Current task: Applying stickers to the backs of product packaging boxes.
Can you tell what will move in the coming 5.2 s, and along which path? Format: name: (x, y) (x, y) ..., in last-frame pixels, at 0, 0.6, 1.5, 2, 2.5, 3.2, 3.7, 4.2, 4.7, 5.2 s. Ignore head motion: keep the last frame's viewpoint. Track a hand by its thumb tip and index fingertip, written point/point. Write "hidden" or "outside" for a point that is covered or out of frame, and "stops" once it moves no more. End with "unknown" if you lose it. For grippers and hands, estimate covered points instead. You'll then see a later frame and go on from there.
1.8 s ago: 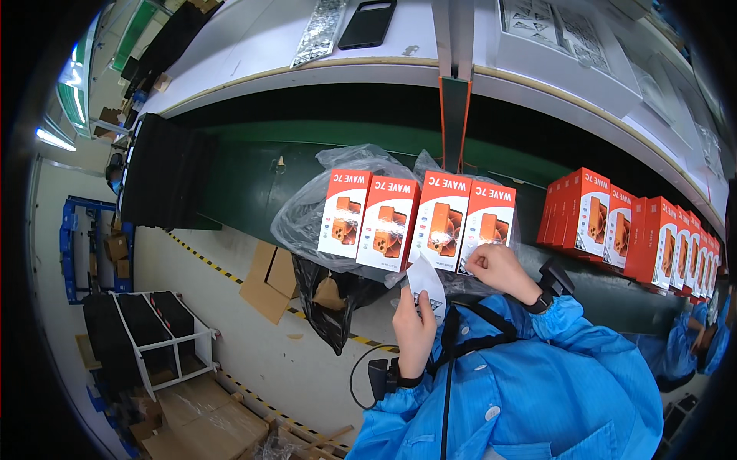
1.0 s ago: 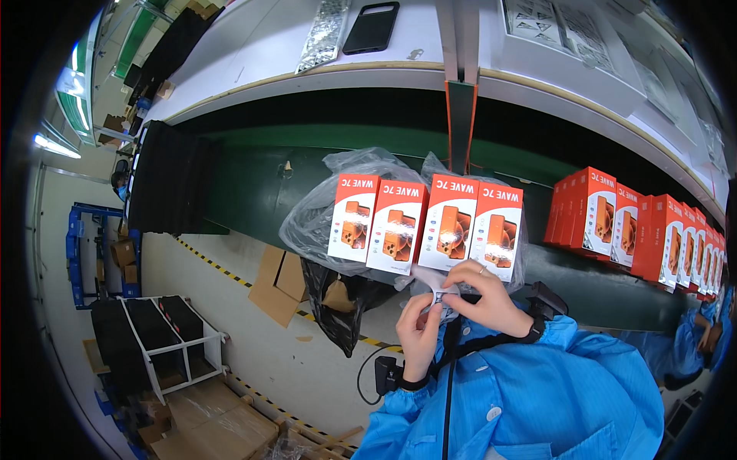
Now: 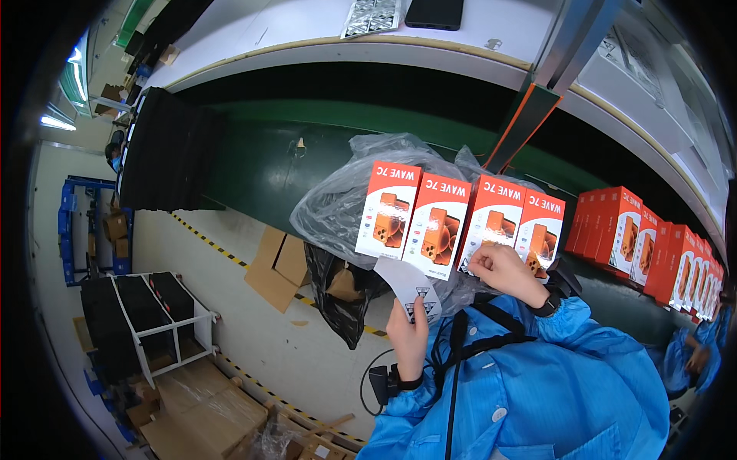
white sticker backing sheet: (410, 287) (407, 282) (398, 292) (366, 276) (361, 270) (374, 263) (341, 274) (320, 268) (321, 268) (350, 235)
batch of orange-and-white phone boxes: (464, 228) (464, 228) (464, 228) (464, 228) (464, 228) (464, 228) (464, 228) (464, 228) (464, 228) (451, 216)
small triangular sticker: hidden hidden (415, 296) (410, 268) (410, 265) hidden hidden hidden hidden hidden
small triangular sticker: hidden hidden hidden hidden hidden hidden (358, 279) (370, 251) (371, 252) hidden
left hand: (418, 300)/(412, 298) (416, 298)/(411, 294) (410, 302)/(404, 297) (370, 289)/(367, 289) (365, 285)/(363, 287) (370, 293)/(369, 287) (362, 290)/(360, 282) (329, 277)/(327, 278) (332, 278)/(329, 278) (342, 237)/(347, 228)
right hand: (472, 269)/(476, 266) (470, 265)/(476, 263) (423, 302)/(423, 291) (415, 271)/(419, 268) (416, 264)/(422, 263) (385, 280)/(386, 268) (364, 285)/(367, 277) (374, 250)/(379, 250) (375, 252)/(382, 250) (434, 263)/(462, 224)

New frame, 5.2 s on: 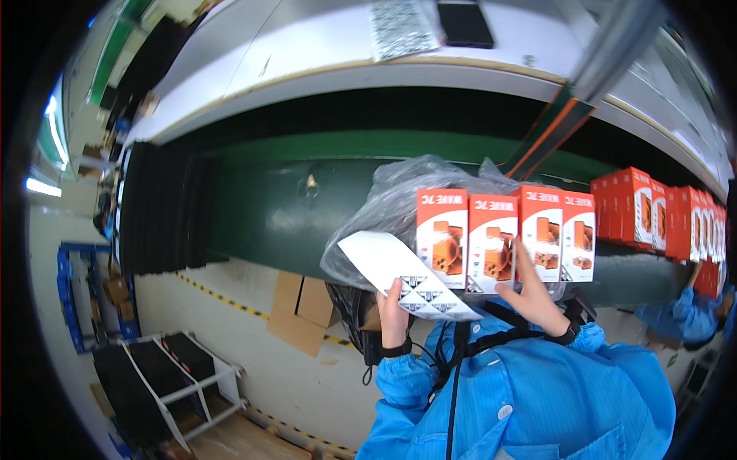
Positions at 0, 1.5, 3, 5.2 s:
white sticker backing sheet: (401, 276) (650, 199) (588, 291) (523, 297)
batch of orange-and-white phone boxes: (507, 238) (679, 183) (682, 225) (682, 225)
left hand: (395, 280)/(394, 268) (652, 192)/(646, 193) (593, 315)/(586, 312) (551, 323)/(544, 319)
right hand: (499, 288)/(518, 244) (680, 241)/(671, 231) (601, 310)/(602, 305) (564, 316)/(561, 310)

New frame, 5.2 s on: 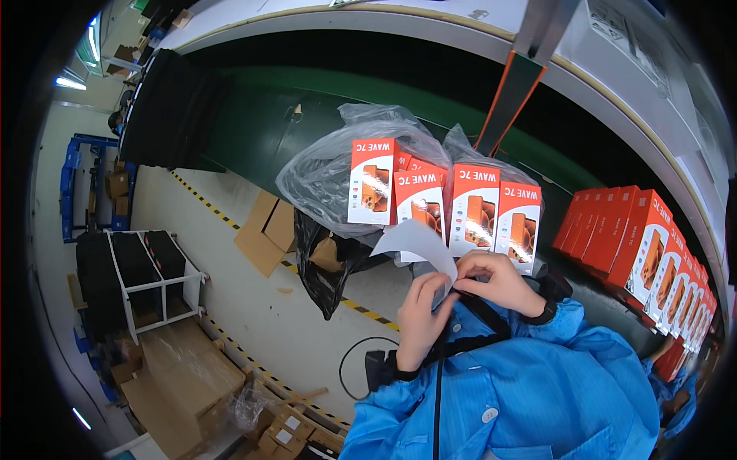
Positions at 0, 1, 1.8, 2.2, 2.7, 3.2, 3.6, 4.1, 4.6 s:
white sticker backing sheet: (420, 247) (393, 257) (384, 265) (375, 253) (356, 273) (357, 274) (352, 259) (314, 277) (320, 232)
small triangular sticker: (453, 286) (455, 250) (453, 251) (453, 251) hidden hidden hidden hidden hidden
small triangular sticker: hidden hidden hidden (410, 287) (411, 261) (408, 260) hidden hidden hidden
small triangular sticker: hidden hidden hidden hidden hidden hidden hidden (353, 270) (359, 234)
left hand: (446, 290)/(440, 282) (411, 280)/(405, 280) (417, 288)/(410, 284) (402, 287)/(400, 288) (372, 293)/(373, 295) (374, 293)/(373, 295) (377, 292)/(374, 287) (361, 279)/(359, 273) (339, 254)/(336, 257)
right hand: (459, 287)/(459, 280) (462, 251)/(466, 252) (432, 290)/(430, 279) (416, 287)/(419, 282) (417, 262)/(422, 260) (414, 269)/(426, 258) (388, 270)/(391, 262) (361, 274)/(357, 264) (363, 240)/(368, 236)

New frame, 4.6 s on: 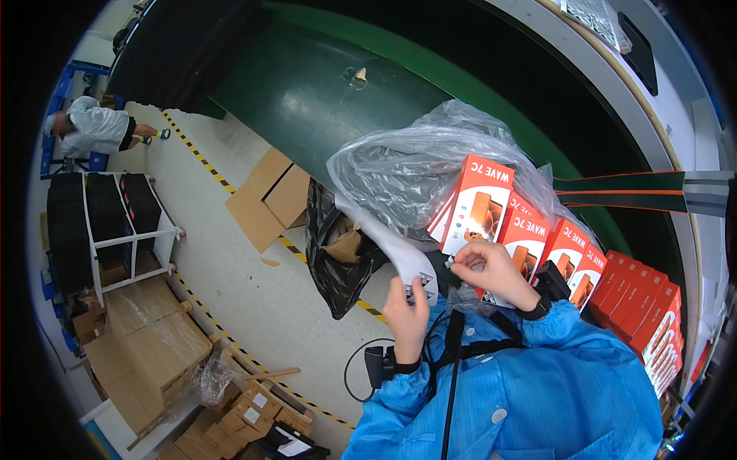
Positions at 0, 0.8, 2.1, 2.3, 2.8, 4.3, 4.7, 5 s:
white sticker backing sheet: (394, 247) (381, 249) (438, 164) (421, 198) (400, 198) (416, 241) (438, 198) (420, 182)
batch of orange-and-white phone boxes: (539, 242) (539, 242) (539, 242) (539, 242) (539, 242) (530, 240) (525, 224) (521, 205)
small triangular sticker: (449, 262) (443, 241) hidden hidden hidden hidden hidden hidden
left hand: (419, 282)/(413, 283) (405, 274)/(400, 280) (445, 230)/(443, 225) (429, 249)/(427, 245) (411, 243)/(407, 241) (419, 236)/(403, 215) (430, 189)/(440, 182) (418, 178)/(426, 177)
right hand: (455, 272)/(459, 267) (451, 244)/(461, 238) (472, 244)/(465, 222) (463, 250)/(458, 232) (452, 261)/(458, 258) (486, 219)/(496, 231) (503, 273)/(537, 244) (506, 229)/(536, 205)

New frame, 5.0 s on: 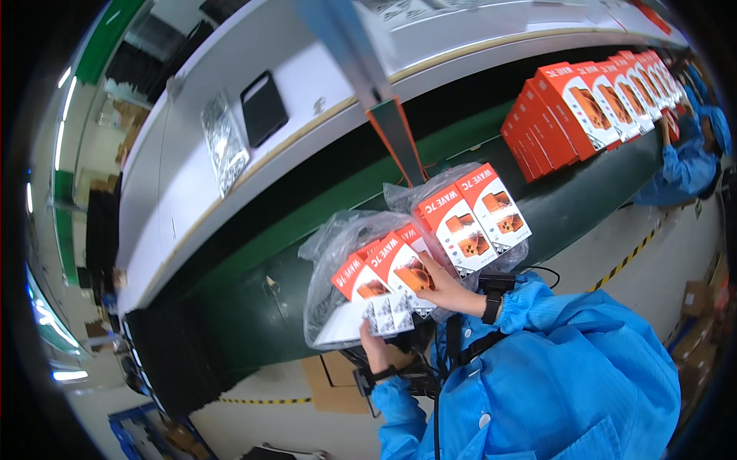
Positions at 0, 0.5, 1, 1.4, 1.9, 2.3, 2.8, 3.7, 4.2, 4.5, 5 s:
white sticker backing sheet: (368, 319) (397, 320) (445, 247) (498, 294) (551, 220) (557, 233) (576, 300) (497, 300) (469, 330) (463, 321) (467, 319)
batch of orange-and-white phone boxes: (426, 251) (442, 241) (465, 207) (516, 237) (575, 195) (571, 201) (594, 206) stops
small triangular sticker: hidden hidden hidden hidden hidden hidden hidden (547, 309) (497, 268) stops
left hand: (363, 321)/(369, 311) (403, 324)/(406, 301) (445, 250)/(444, 239) (507, 303)/(493, 280) (564, 227)/(566, 230) (567, 237)/(562, 231) (586, 309)/(571, 298) (547, 316)/(538, 314) (486, 332)/(478, 332) (485, 326)/(476, 325) (489, 322)/(482, 324)
right hand: (417, 295)/(419, 253) (503, 264)/(499, 210) (518, 206)/(503, 189) (577, 241)/(555, 205) (615, 201)/(601, 187) (613, 202)/(603, 202) (605, 289)/(597, 286) (551, 306)/(551, 301) (501, 264)/(502, 262) (498, 266)/(500, 264) (499, 265)/(499, 256)

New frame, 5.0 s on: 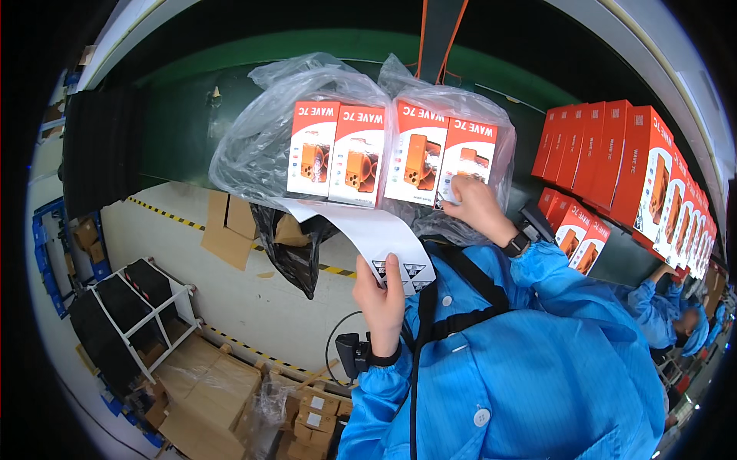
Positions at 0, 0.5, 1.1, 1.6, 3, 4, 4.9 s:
white sticker backing sheet: (371, 233) (379, 239) (367, 183) (363, 224) (357, 233) (355, 232) (367, 222)
small triangular sticker: hidden hidden (423, 255) (427, 203) (398, 196) (393, 193) hidden
left hand: (392, 256)/(384, 251) (424, 279)/(419, 268) (435, 268)/(421, 255) (377, 219)/(388, 214) (349, 227)/(369, 208) (349, 223)/(375, 209) (404, 216)/(398, 202)
right hand: (447, 202)/(454, 194) (451, 245)/(466, 233) (431, 258)/(435, 251) (433, 198)/(436, 196) (402, 194)/(408, 194) (397, 180)/(394, 170) (402, 161)/(404, 153)

